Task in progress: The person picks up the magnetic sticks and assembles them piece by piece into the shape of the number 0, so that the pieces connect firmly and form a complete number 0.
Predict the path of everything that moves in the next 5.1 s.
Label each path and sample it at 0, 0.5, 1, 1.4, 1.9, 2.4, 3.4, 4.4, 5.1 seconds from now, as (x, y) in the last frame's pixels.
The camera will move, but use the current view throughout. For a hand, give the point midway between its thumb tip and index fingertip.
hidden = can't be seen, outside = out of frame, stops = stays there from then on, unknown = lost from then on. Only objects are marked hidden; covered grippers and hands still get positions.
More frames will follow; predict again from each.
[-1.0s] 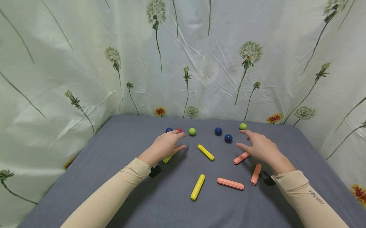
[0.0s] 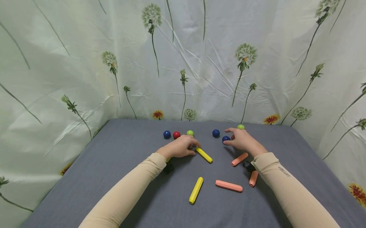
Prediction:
yellow magnetic stick: (204, 155) (204, 155) (205, 155) (205, 153) (202, 147) (202, 146) (206, 145) stops
blue magnetic ball: (226, 139) (226, 139) (226, 139) (226, 139) (224, 144) (221, 146) stops
left hand: (197, 152) (199, 152) (199, 154) (198, 152) (195, 149) (195, 147) (199, 147) (201, 145) (210, 133)
right hand: (224, 138) (221, 138) (222, 140) (223, 141) (221, 145) (218, 148) stops

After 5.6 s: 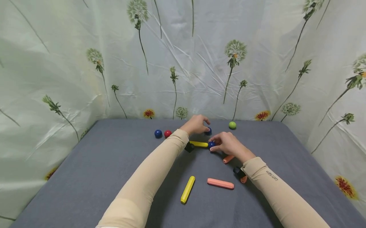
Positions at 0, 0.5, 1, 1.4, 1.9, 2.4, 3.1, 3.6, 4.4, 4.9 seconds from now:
blue magnetic ball: (208, 131) (209, 131) (208, 131) (206, 129) (197, 127) (185, 130) (179, 144) (180, 145) (182, 145) (183, 145)
left hand: (209, 128) (210, 130) (208, 131) (206, 130) (198, 128) (186, 132) (179, 145) (181, 146) stops

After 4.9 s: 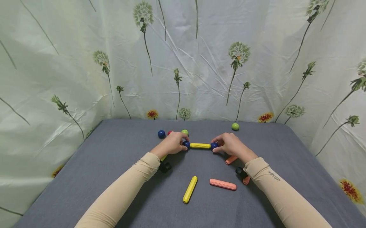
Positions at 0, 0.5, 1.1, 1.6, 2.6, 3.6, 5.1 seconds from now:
lime green magnetic stick: (164, 158) (164, 158) (164, 158) (164, 158) (163, 157) (163, 158) (172, 163)
left hand: (186, 146) (183, 145) (164, 149) (162, 153) (163, 157) (163, 157) (172, 162)
right hand: (211, 148) (211, 148) (209, 147) (200, 143) (186, 146) stops

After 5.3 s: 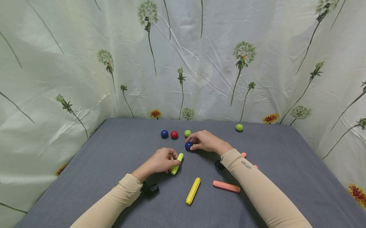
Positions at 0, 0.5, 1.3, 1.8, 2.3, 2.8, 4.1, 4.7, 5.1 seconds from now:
lime green magnetic stick: (177, 164) (181, 161) (181, 158) stops
left hand: (177, 163) (180, 160) (180, 157) (181, 157) (182, 157) (182, 157) (182, 156) (172, 148) (162, 138)

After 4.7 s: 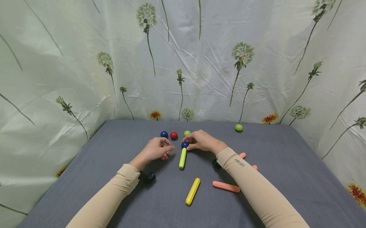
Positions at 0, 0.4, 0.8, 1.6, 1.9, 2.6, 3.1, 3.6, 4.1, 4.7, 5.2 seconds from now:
blue magnetic ball: (164, 135) (164, 135) (164, 135) (164, 135) (164, 135) (164, 134) (165, 134) (165, 135) (163, 139) (165, 147) (167, 157)
left hand: (171, 149) (161, 139) (160, 134) (164, 134) (164, 134) (164, 134) (165, 133) (165, 135) (162, 139) (164, 148) (167, 159)

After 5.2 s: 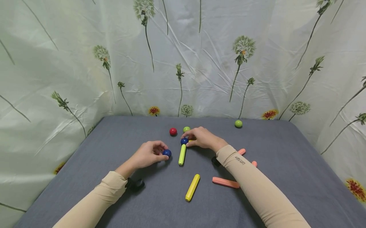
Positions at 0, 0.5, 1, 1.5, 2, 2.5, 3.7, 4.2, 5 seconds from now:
blue magnetic ball: (167, 154) (171, 164) (175, 169) (177, 169) stops
left hand: (166, 155) (170, 165) (173, 170) (175, 170) (176, 169) stops
right hand: (182, 143) (182, 143) (182, 143) (182, 143) (182, 143) (182, 143) (185, 139) (197, 157) (193, 188)

